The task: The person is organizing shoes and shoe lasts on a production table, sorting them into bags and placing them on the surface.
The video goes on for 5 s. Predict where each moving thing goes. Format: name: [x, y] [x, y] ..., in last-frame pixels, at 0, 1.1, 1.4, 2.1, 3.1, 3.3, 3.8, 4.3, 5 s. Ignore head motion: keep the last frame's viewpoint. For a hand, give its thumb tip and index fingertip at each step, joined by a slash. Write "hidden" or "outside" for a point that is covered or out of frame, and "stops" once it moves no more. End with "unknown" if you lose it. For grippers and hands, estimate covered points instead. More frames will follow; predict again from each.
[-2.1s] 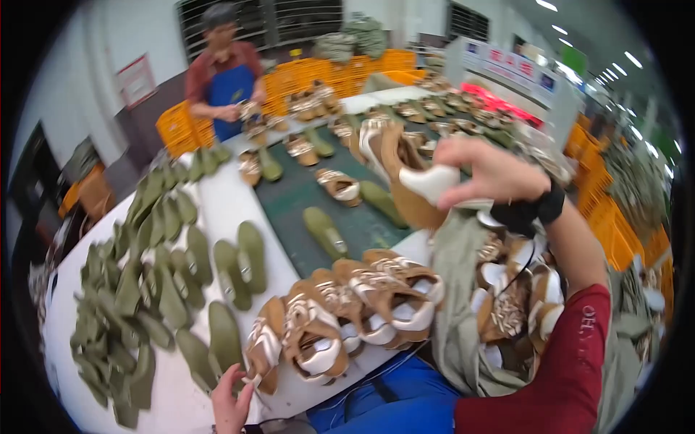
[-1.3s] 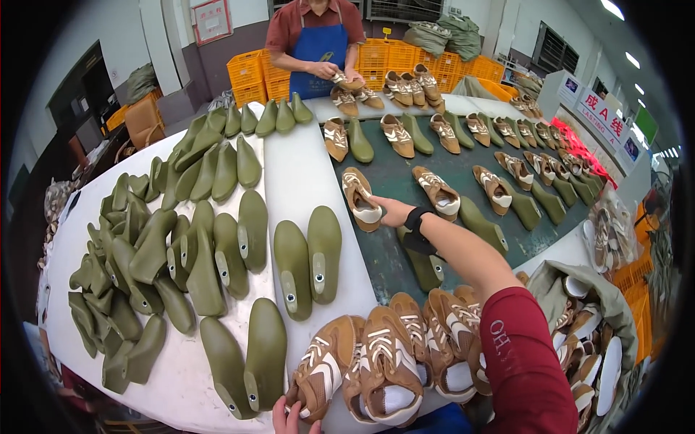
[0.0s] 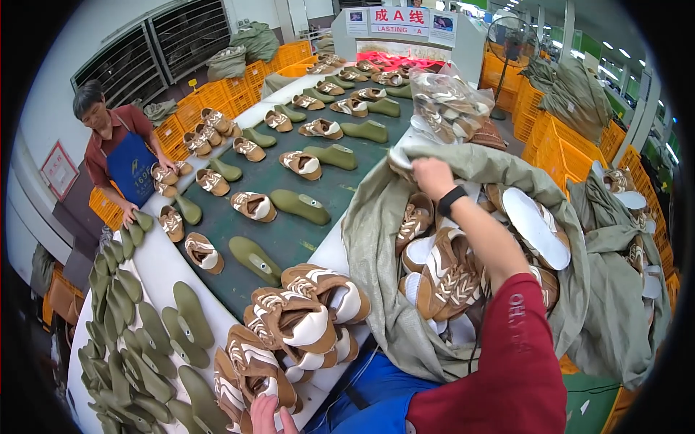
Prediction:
brown and white sneaker: [258, 369] [258, 371] [232, 382] outside [265, 407] [272, 407] [280, 412] [273, 414] [330, 256]
left hand: [281, 408]/[273, 399] [227, 419]/[237, 381] [213, 424]/[211, 394] outside/[189, 430] [116, 388]/[100, 371] [132, 358]/[116, 339] [158, 377]/[136, 358] [198, 424]/[173, 413] [139, 374]/[114, 358]
right hand: [416, 171]/[419, 172] [268, 357]/[250, 342] outside outside/[317, 433] [336, 422]/[323, 397] [341, 429]/[336, 403] [349, 432]/[336, 405] [343, 431]/[332, 406] [396, 300]/[398, 274]

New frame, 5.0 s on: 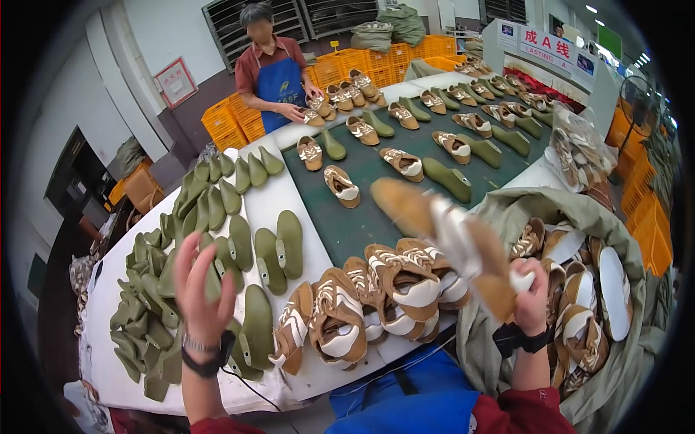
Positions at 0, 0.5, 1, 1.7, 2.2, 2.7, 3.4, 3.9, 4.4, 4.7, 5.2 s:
brown and white sneaker: [456, 241] [479, 220] [467, 221] [476, 221] [363, 255] [259, 304] [269, 304] [300, 280] [303, 281] [299, 285] [290, 288]
green shoe last: [290, 243] [288, 242] [325, 229] [329, 236] [343, 225] stops
left hand: [227, 272]/[210, 247] [290, 260]/[280, 240] [330, 237]/[326, 223] [338, 247]/[328, 237] [392, 361]/[390, 326] [311, 361]/[275, 353] [296, 357]/[267, 346] [290, 348]/[256, 321] [291, 356]/[256, 324] [290, 357]/[253, 326] [283, 358]/[247, 331]
right hand: [514, 294]/[519, 275] [511, 264]/[514, 255] [501, 272]/[505, 263] [504, 285]/[510, 273] [408, 343]/[410, 323] [444, 306]/[443, 290] [499, 319]/[516, 290] [517, 302]/[529, 283] [619, 316]/[627, 320] [610, 308]/[614, 312] [526, 296]/[535, 280]

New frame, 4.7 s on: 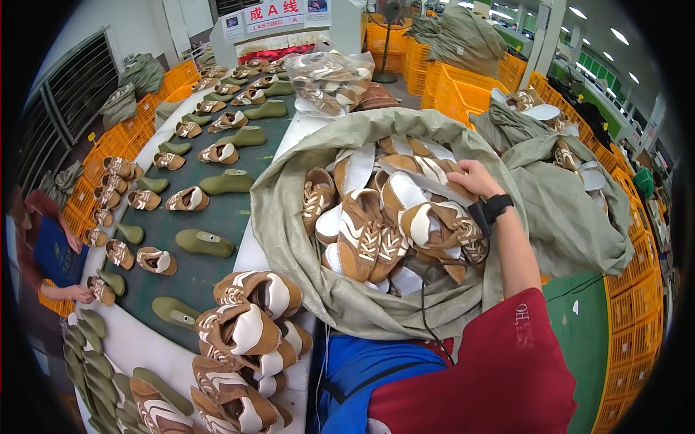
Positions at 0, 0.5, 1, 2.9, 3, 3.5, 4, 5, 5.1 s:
brown and white sneaker: [162, 410] [162, 417] [161, 408] [150, 299] stops
brown and white sneaker: [426, 174] [442, 166] stops
brown and white sneaker: hidden [319, 215] [325, 233] [325, 233] [327, 231] [332, 222] [336, 215] [323, 225] [323, 218]
brown and white sneaker: [441, 227] [441, 227] [416, 202] [291, 202] [270, 221] [132, 347] [118, 368] [119, 356] [119, 356]
left hand: outside outside outside [176, 322]/[161, 300] [220, 333]/[194, 299] [164, 388]/[126, 382] [132, 382]/[116, 380] [164, 388]/[145, 372] [169, 395]/[148, 376]
right hand: [447, 176]/[457, 174] [348, 244]/[343, 225] [399, 231]/[393, 221] [333, 215]/[317, 198] [311, 242]/[295, 220] [260, 270]/[242, 251] [366, 204]/[365, 202] [345, 234]/[346, 213] [348, 228]/[344, 208]

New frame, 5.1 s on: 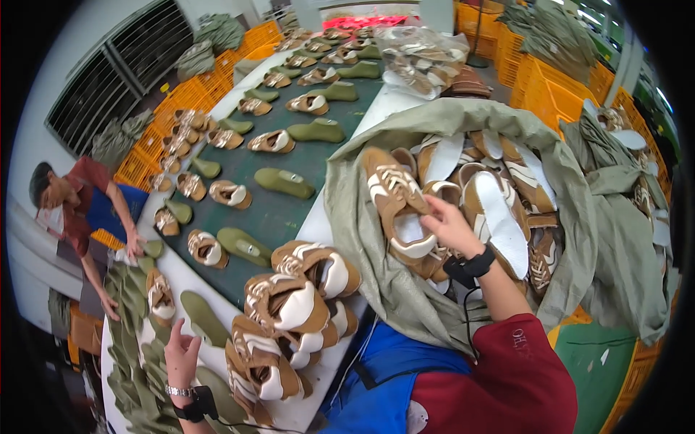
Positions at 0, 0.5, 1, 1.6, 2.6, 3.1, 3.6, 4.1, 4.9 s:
brown and white sneaker: [400, 203] [269, 239] [260, 345] stops
brown and white sneaker: [496, 222] [496, 222] [496, 222] [496, 222] [493, 223] [406, 217] [291, 328] [230, 319] [162, 344]
left hand: [200, 344]/[184, 323] [260, 409]/[234, 396] [268, 413]/[249, 409] [290, 405]/[281, 406] [246, 404]/[238, 402] [311, 387]/[284, 370] [282, 385]/[263, 370] [214, 388]/[193, 367] [158, 369]/[164, 356]
right hand: [423, 219]/[423, 197] [302, 240]/[282, 214] [278, 337]/[266, 326] [351, 291]/[343, 281] [496, 214]/[499, 209] [427, 219]/[430, 186] [354, 233]/[323, 221] [280, 320]/[256, 243] [339, 262]/[318, 244]

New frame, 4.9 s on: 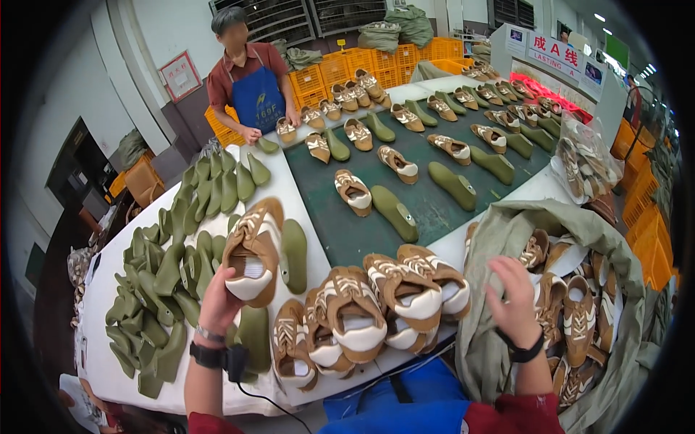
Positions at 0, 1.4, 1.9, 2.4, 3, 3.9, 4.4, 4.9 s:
green shoe last: [293, 255] [296, 251] [287, 251] [302, 250] [342, 232] [349, 226] stops
brown and white sneaker: [253, 252] [265, 209] stops
large grey-green woven sack: [554, 309] [554, 309] [554, 309] [554, 309] [554, 309] [554, 323] [553, 328] [552, 329]
left hand: [230, 269]/[243, 263] [292, 261]/[287, 241] [285, 259]/[284, 243] [293, 265]/[294, 249] [345, 241]/[340, 233] [401, 410]/[434, 386] [467, 377]/[468, 376] [462, 378]/[467, 376]
right hand: [488, 294]/[490, 271] [490, 314]/[498, 287] [487, 313]/[497, 285] [488, 319]/[496, 288] [499, 322]/[505, 291] [497, 374]/[500, 362] [489, 381]/[487, 382] [502, 341]/[510, 312]

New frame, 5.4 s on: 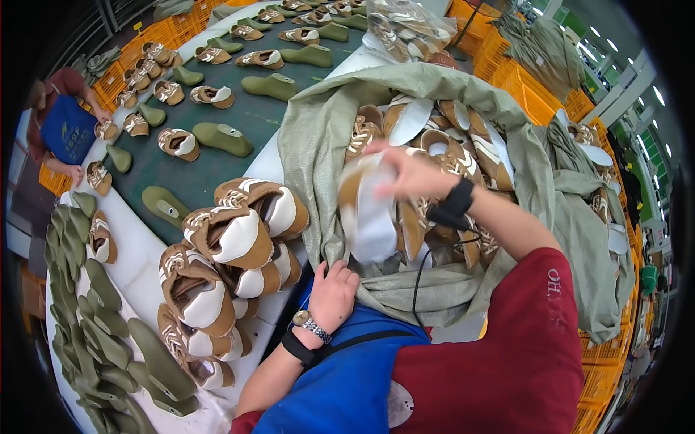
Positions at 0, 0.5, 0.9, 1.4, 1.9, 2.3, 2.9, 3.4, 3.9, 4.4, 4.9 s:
brown and white sneaker: [369, 206] [317, 199] [217, 207] [140, 317] [124, 342] [147, 346] [145, 315] [324, 141] [99, 160] [129, 199] [123, 201]
large grey-green woven sack: [418, 195] [369, 219] stops
left hand: [348, 289]/[352, 280] [270, 276]/[216, 242] [157, 290]/[153, 258] [119, 323]/[142, 259] [117, 324]/[127, 271] [99, 318]/[113, 280] [125, 319]/[141, 307] [161, 376]/[143, 371] [170, 366]/[151, 359] [178, 373]/[156, 365] [172, 370]/[151, 361]
right hand: [376, 195]/[365, 158] [411, 116]/[387, 102] [320, 137]/[300, 101] [251, 306]/[210, 272] [253, 354]/[202, 343] [299, 342]/[234, 313] [289, 273]/[233, 265] [352, 159]/[351, 132] [173, 142]/[166, 129] [154, 202]/[151, 196] [184, 118]/[175, 119]

